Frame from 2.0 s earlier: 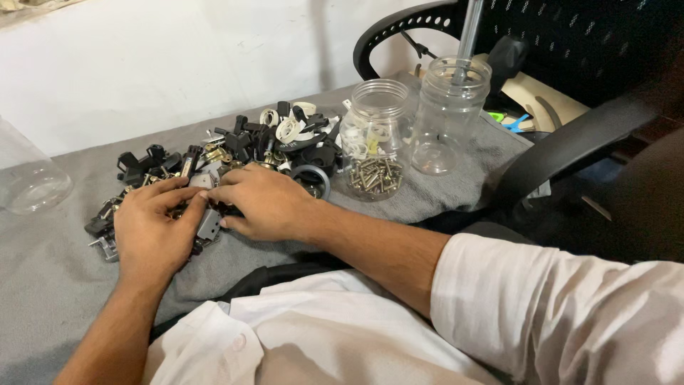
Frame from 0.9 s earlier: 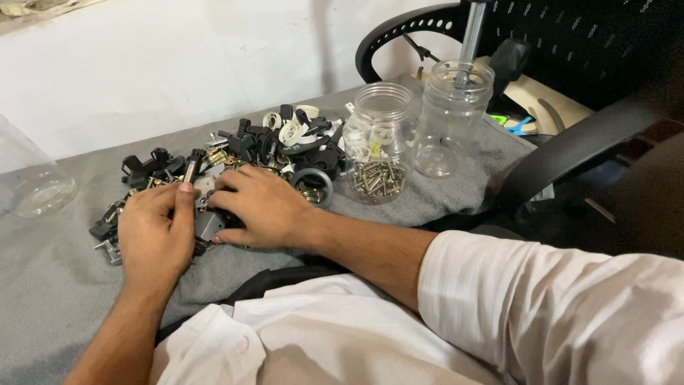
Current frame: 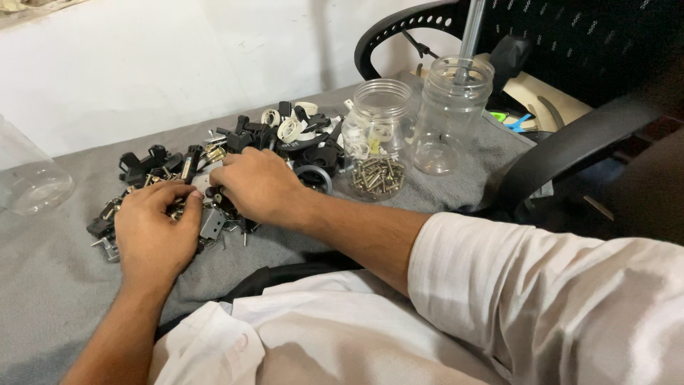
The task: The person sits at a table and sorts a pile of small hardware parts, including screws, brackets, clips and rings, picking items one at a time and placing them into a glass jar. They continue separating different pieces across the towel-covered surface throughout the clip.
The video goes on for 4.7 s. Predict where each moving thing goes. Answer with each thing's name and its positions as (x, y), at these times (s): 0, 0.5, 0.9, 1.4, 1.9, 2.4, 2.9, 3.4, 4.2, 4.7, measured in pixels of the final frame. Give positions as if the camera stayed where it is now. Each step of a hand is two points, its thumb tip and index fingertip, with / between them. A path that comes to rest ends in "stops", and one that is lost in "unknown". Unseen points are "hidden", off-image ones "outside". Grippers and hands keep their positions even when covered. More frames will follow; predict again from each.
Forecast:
left hand: (195, 195)/(190, 191) (195, 195)/(190, 191) (201, 197)/(192, 192) (202, 198)/(195, 195) (151, 191)/(157, 183) (147, 202)/(137, 193) (156, 173)/(149, 170) (179, 166)/(185, 167) (174, 206)/(177, 201) (177, 209)/(173, 204)
right hand: (225, 188)/(218, 184) (220, 178)/(210, 174) (224, 166)/(220, 162) (250, 124)/(256, 125) (233, 171)/(229, 172) (216, 200)/(207, 199) (195, 184)/(185, 167) (195, 145)/(193, 136) (380, 94)/(386, 91) (375, 79)/(383, 80)

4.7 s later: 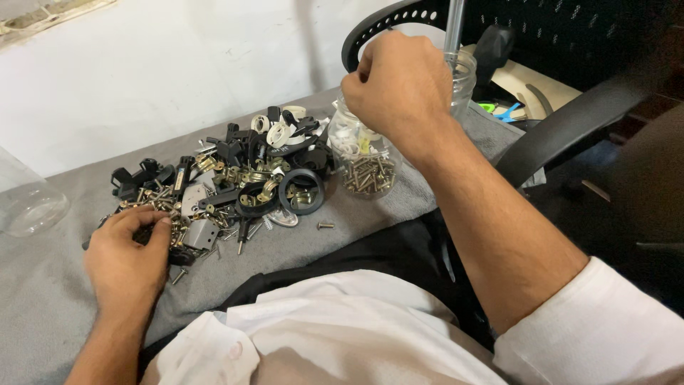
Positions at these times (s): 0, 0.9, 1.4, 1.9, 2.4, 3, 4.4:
silver screw: hidden (180, 176) (203, 156) hidden hidden hidden hidden
left hand: (163, 219)/(159, 214) (173, 179)/(185, 180) (153, 203)/(144, 201) (155, 224)/(139, 215) (158, 224)/(142, 208) (170, 222)/(145, 214) (135, 224)/(128, 219)
right hand: (357, 77)/(365, 77) (189, 176)/(186, 170) (213, 160)/(212, 151) (354, 60)/(357, 53) (369, 84)/(371, 86) (303, 97)/(306, 97) (221, 184)/(218, 182)

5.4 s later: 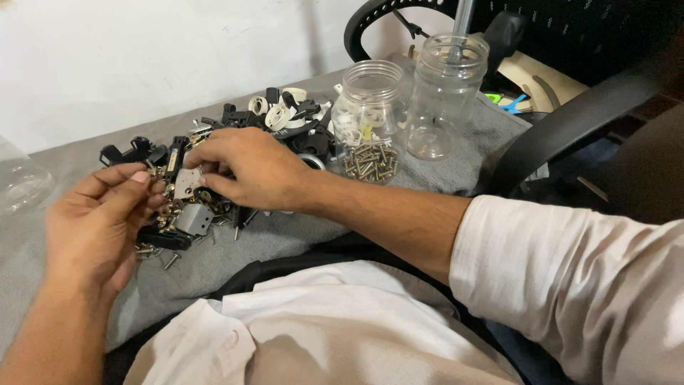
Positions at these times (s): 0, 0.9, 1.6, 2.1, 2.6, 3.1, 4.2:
silver screw: (152, 171) (175, 171) (295, 190) (367, 201) (367, 201) (371, 199) hidden
left hand: (141, 179)/(143, 171) (163, 180)/(166, 176) (152, 208)/(140, 198) (150, 207)/(137, 196) (142, 204)/(136, 202) stops
right hand: (203, 180)/(190, 165) (183, 179)/(184, 170) (266, 10)/(267, 30) (260, 43)/(263, 57) (246, 74)/(247, 84) (371, 197)/(370, 190) (353, 73)/(346, 55)

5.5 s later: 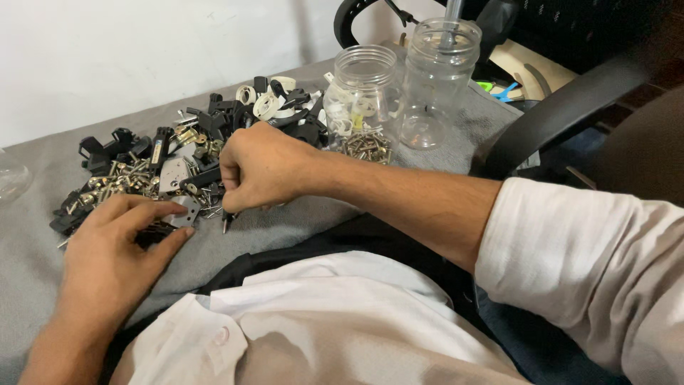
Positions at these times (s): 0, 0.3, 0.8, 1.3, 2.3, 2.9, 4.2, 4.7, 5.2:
left hand: (189, 233)/(180, 205) (170, 215)/(144, 187) (168, 180)/(165, 168) (121, 198)/(107, 200) (95, 204)/(92, 202) (125, 183)/(114, 167) (120, 208)/(110, 211) (78, 196)/(77, 198) (100, 201)/(87, 185)
right hand: (234, 204)/(241, 195) (220, 182)/(216, 172) (174, 185)/(179, 161) (283, 58)/(286, 55) (193, 208)/(185, 200) (152, 185)/(149, 177) (310, 14)/(304, 7) (282, 60)/(278, 59) (170, 196)/(145, 185)

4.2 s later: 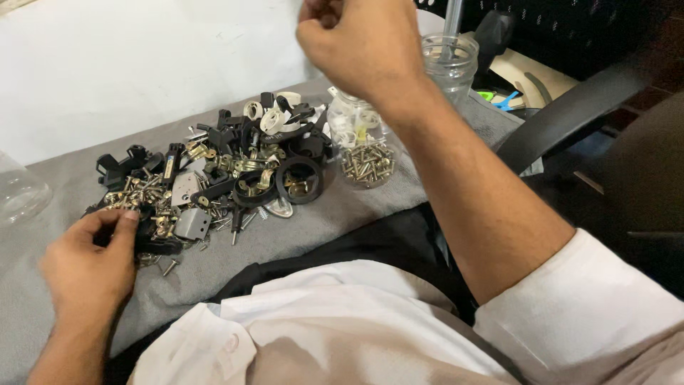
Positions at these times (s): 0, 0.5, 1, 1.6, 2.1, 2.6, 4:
small brass fastener: hidden hidden (113, 197) (137, 201) (137, 195) (128, 197) hidden
left hand: (130, 216)/(120, 219) (90, 206)/(89, 207) (110, 210)/(98, 195) (123, 198)/(134, 192) (131, 203)/(147, 195) (116, 204)/(151, 196) (149, 227)/(139, 212)
right hand: (310, 28)/(304, 21) (284, 72)/(280, 71) (176, 205)/(153, 194) (141, 205)/(136, 190) (143, 204)/(133, 184) (136, 210)/(137, 191) (266, 117)/(260, 122)

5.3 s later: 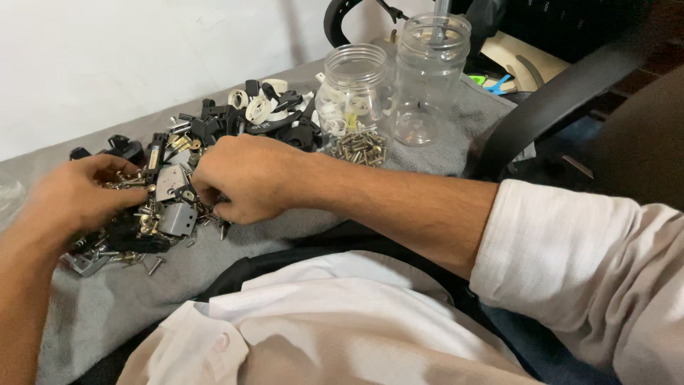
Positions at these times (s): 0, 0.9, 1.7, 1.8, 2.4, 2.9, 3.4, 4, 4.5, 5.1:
silver screw: hidden hidden hidden hidden hidden (183, 202) (174, 152) hidden hidden hidden
left hand: (142, 201)/(122, 177) (173, 170)/(168, 158) (137, 200)/(128, 188) (127, 212)/(116, 206) (170, 215)/(157, 193) (172, 208)/(176, 205) (175, 215)/(169, 206) (187, 224)/(178, 197) (197, 228)/(200, 200) (201, 229)/(198, 200)
right hand: (225, 209)/(218, 207) (236, 182)/(230, 182) (230, 188)/(226, 184) (227, 201)/(218, 191) (205, 207)/(202, 198) (192, 209)/(182, 197) (184, 153)/(179, 147) (335, 57)/(336, 39) (325, 45)/(305, 45) (228, 216)/(216, 211)

